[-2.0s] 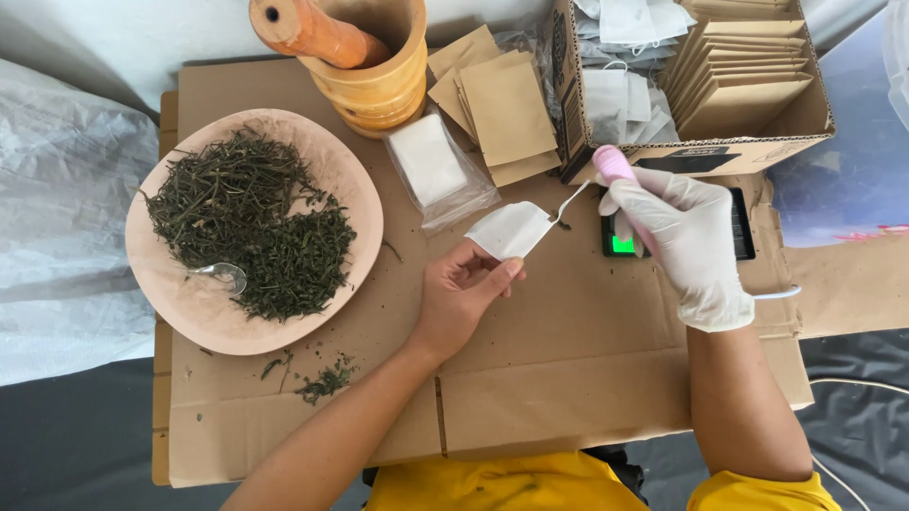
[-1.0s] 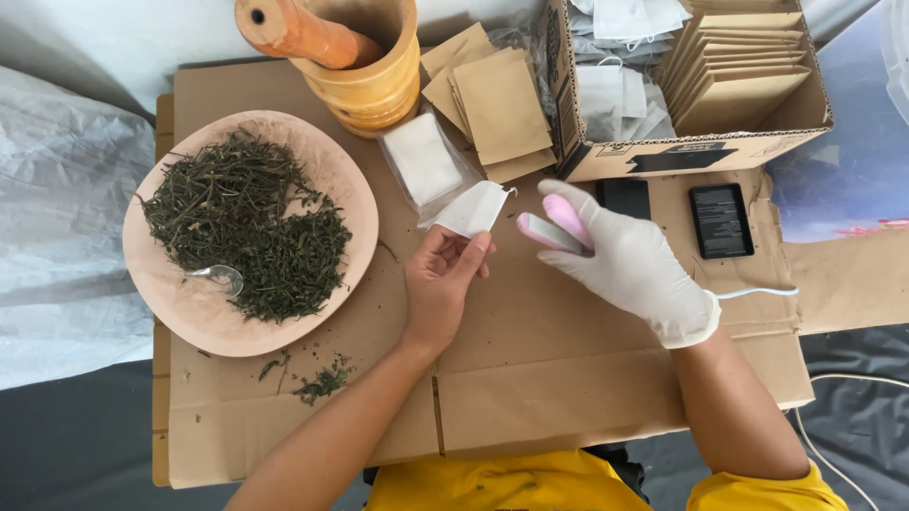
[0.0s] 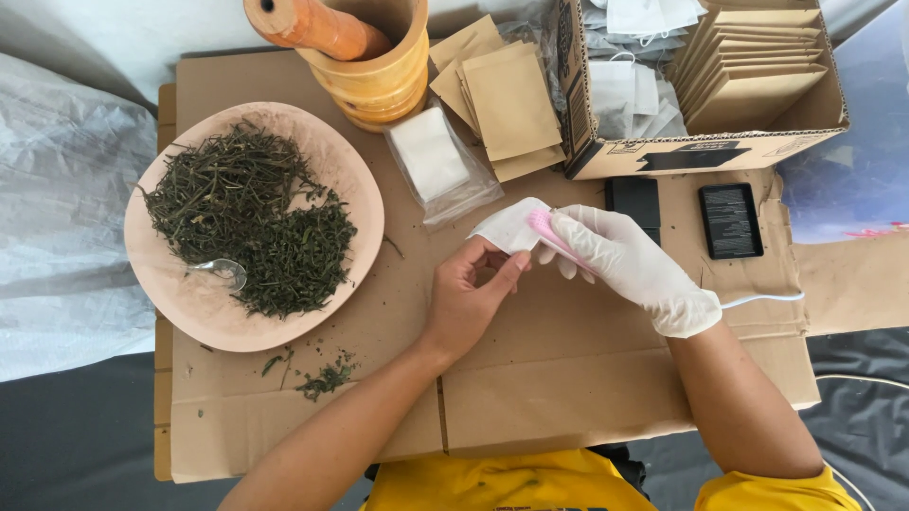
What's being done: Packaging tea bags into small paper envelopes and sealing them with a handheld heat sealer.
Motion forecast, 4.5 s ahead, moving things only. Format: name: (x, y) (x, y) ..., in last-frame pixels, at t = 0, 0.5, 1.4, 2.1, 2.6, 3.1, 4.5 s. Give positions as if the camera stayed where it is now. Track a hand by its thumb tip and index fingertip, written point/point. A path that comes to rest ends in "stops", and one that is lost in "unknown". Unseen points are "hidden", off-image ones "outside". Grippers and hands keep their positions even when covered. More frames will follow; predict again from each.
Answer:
white filled tea bag: (508, 227) (510, 225) (505, 271) (516, 264) (530, 249) (517, 247) (493, 261)
pink handheld heat sealer: (560, 240) (540, 245) (558, 281) (572, 264) (585, 231) (579, 235) (556, 243)
left hand: (524, 259)/(519, 262) (522, 258)/(522, 265) (532, 270)/(523, 259) (506, 244)/(502, 243) (502, 242)/(500, 237) (511, 247)/(510, 243) (522, 252)/(529, 251)
right hand: (550, 212)/(534, 236) (536, 237)/(523, 259) (539, 304)/(540, 274) (547, 281)/(549, 259) (554, 240)/(554, 213) (548, 247)/(550, 218) (523, 264)/(532, 221)

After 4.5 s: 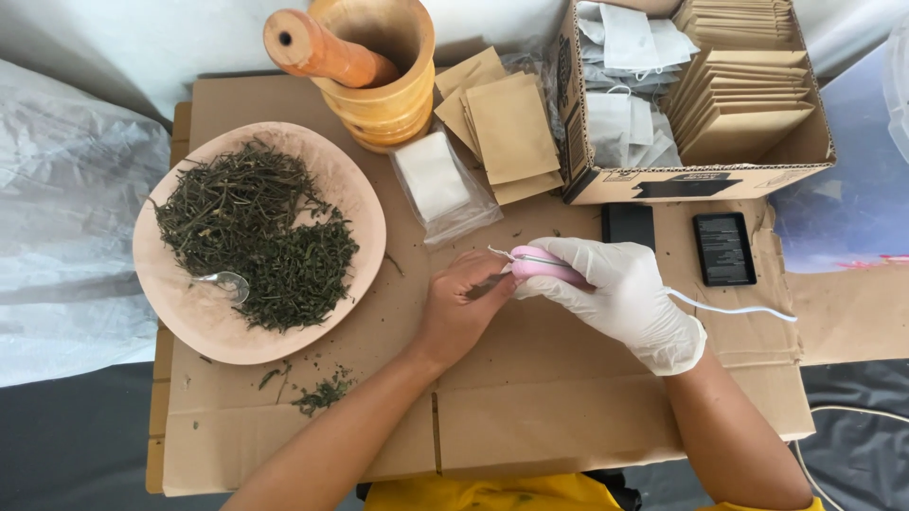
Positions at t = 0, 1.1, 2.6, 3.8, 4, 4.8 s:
white filled tea bag: (490, 282) (493, 274) (506, 280) (504, 272) (503, 272) (513, 280)
pink handheld heat sealer: (551, 267) (554, 266) (554, 273) (560, 277) (558, 278) (573, 261)
left hand: (519, 274)/(526, 273) (510, 270)/(513, 266) (495, 257)/(496, 257) (528, 290)/(511, 237) (533, 298)/(529, 266) (530, 289)/(524, 266)
right hand: (519, 286)/(529, 245) (524, 282)/(538, 247) (524, 288)/(535, 254) (533, 296)/(543, 257) (530, 297)/(541, 255) (535, 275)/(547, 243)

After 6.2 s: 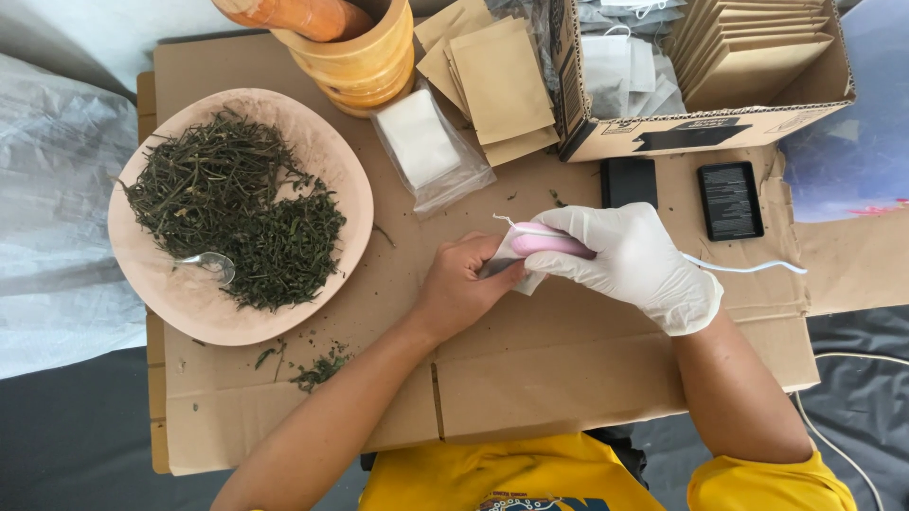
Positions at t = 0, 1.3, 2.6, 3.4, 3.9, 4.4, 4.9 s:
pink handheld heat sealer: (551, 243) (592, 206) (553, 237) (591, 204) (562, 243) (599, 201) (561, 239)
left hand: (524, 264)/(524, 257) (525, 263)/(519, 250) (532, 270)/(530, 263) (529, 260)/(521, 252) (525, 266)/(520, 245) (528, 260)/(520, 240) (527, 259)/(520, 237)
right hand: (528, 269)/(537, 223) (551, 235)/(562, 188) (528, 259)/(536, 222) (549, 222)/(560, 183) (540, 263)/(547, 230) (568, 213)/(572, 191) (540, 259)/(548, 227)

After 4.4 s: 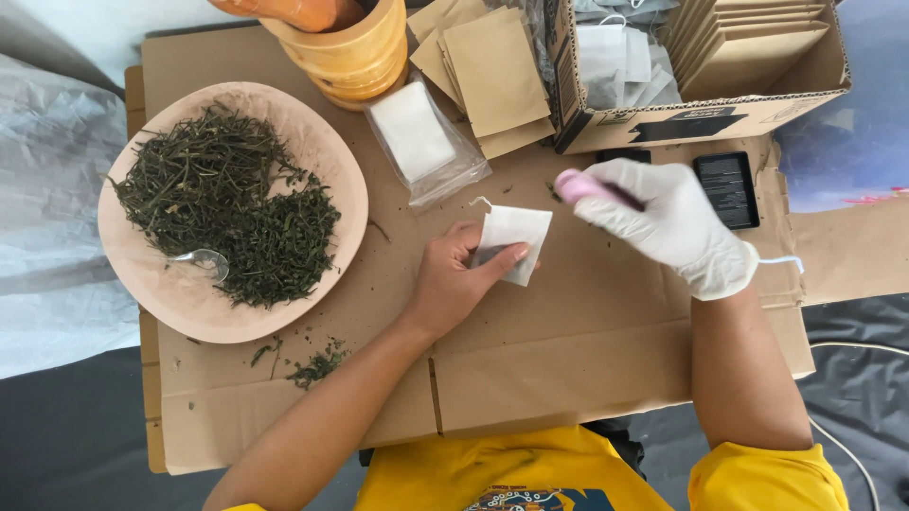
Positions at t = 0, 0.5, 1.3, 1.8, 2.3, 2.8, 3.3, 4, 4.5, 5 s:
white filled tea bag: (511, 243) (504, 244) (507, 240) (505, 238) (507, 246) (511, 253) (513, 257) (527, 274) (515, 274) (512, 261)
pink handheld heat sealer: (594, 192) (556, 230) (575, 209) (578, 206) (561, 221) (555, 223) (562, 221) (598, 192) (549, 243) (562, 229)
left hand: (523, 252)/(515, 232) (522, 251)/(515, 229) (517, 249)/(509, 234) (521, 247)/(514, 228) (522, 253)/(515, 233) (524, 255)/(520, 236) (525, 262)/(522, 240) (529, 284)/(528, 261) (525, 277)/(526, 258) (524, 272)/(519, 253)
right hand: (563, 204)/(566, 182) (536, 250)/(543, 219) (539, 221)/(552, 198) (544, 216)/(554, 192) (532, 250)/(536, 205) (526, 242)/(536, 211) (529, 253)/(533, 208) (573, 200)/(577, 187) (518, 267)/(524, 229) (530, 267)/(533, 212)

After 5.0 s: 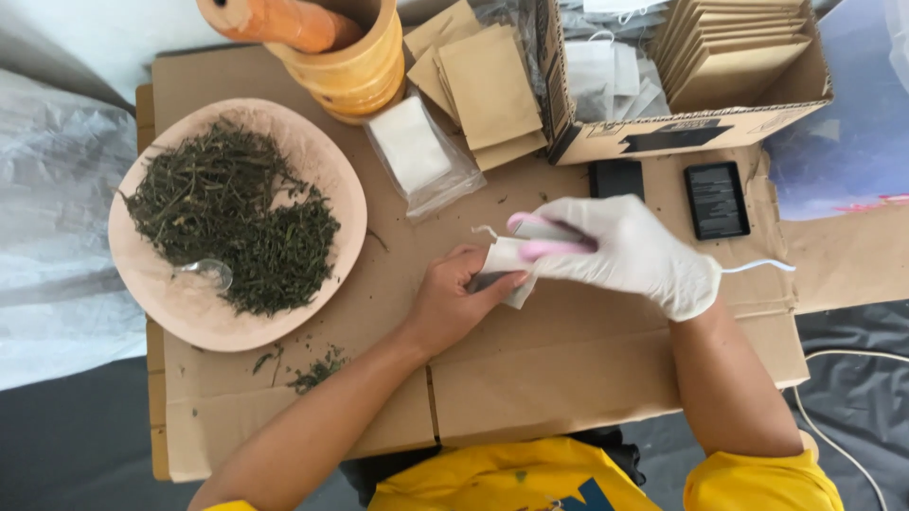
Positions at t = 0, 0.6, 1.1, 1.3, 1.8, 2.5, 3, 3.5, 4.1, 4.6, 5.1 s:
white filled tea bag: (506, 270) (505, 271) (499, 262) (502, 262) (509, 265) (511, 269) (491, 239) (459, 216) (511, 252) (506, 237) (495, 245)
pink handheld heat sealer: (552, 238) (547, 223) (528, 234) (532, 233) (499, 224) (502, 216) (543, 189) (511, 231) (519, 252) (548, 263) (548, 263)
left hand: (517, 280)/(513, 261) (517, 275)/(516, 260) (513, 265)/(511, 259) (513, 270)/(509, 269) (518, 266)/(502, 276) (519, 269)/(512, 275) (495, 246)/(490, 241) (470, 219)/(475, 217) (514, 257)/(514, 244) (470, 165)/(475, 148) (499, 143)/(501, 134)
right hand: (522, 275)/(524, 222) (515, 263)/(524, 224) (515, 271)/(516, 217) (515, 273)/(518, 219) (507, 261)/(514, 225) (507, 266)/(511, 226) (536, 224)/(547, 179) (507, 271)/(519, 205) (514, 253)/(519, 224) (513, 250)/(522, 237) (509, 259)/(514, 254)

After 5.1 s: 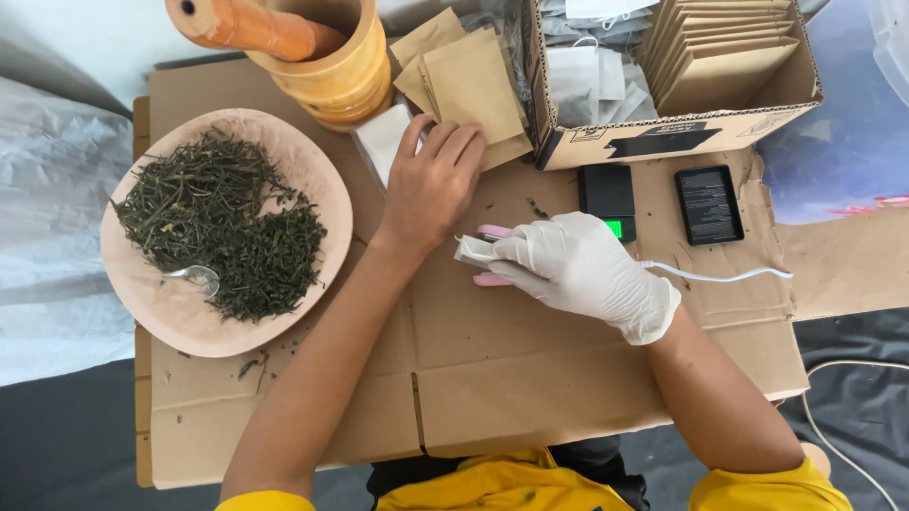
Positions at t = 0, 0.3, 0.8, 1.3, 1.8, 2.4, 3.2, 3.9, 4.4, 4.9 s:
white filled tea bag: (479, 251) (479, 250) (486, 225) stops
small brown paper envelope: (474, 91) (475, 89) (463, 171) (408, 245) (435, 270) (446, 291) (447, 294) (446, 269) (459, 273) (463, 249)
left hand: (483, 149)/(485, 140) (477, 136)/(481, 133) (480, 249)/(497, 237) (364, 222)/(409, 146) (447, 277)/(466, 192) (475, 302)/(494, 224) (473, 299)/(492, 229) (468, 302)/(478, 213) (473, 309)/(491, 231) (444, 294)/(474, 226)
right hand: (490, 265)/(496, 260) (493, 264)/(501, 258) (519, 214)/(501, 222) (471, 267)/(464, 290) (477, 240)/(468, 199) (472, 262)/(454, 230) (468, 275)/(454, 250) (473, 279)/(472, 269) (473, 278)/(487, 275) (511, 243)/(489, 231)

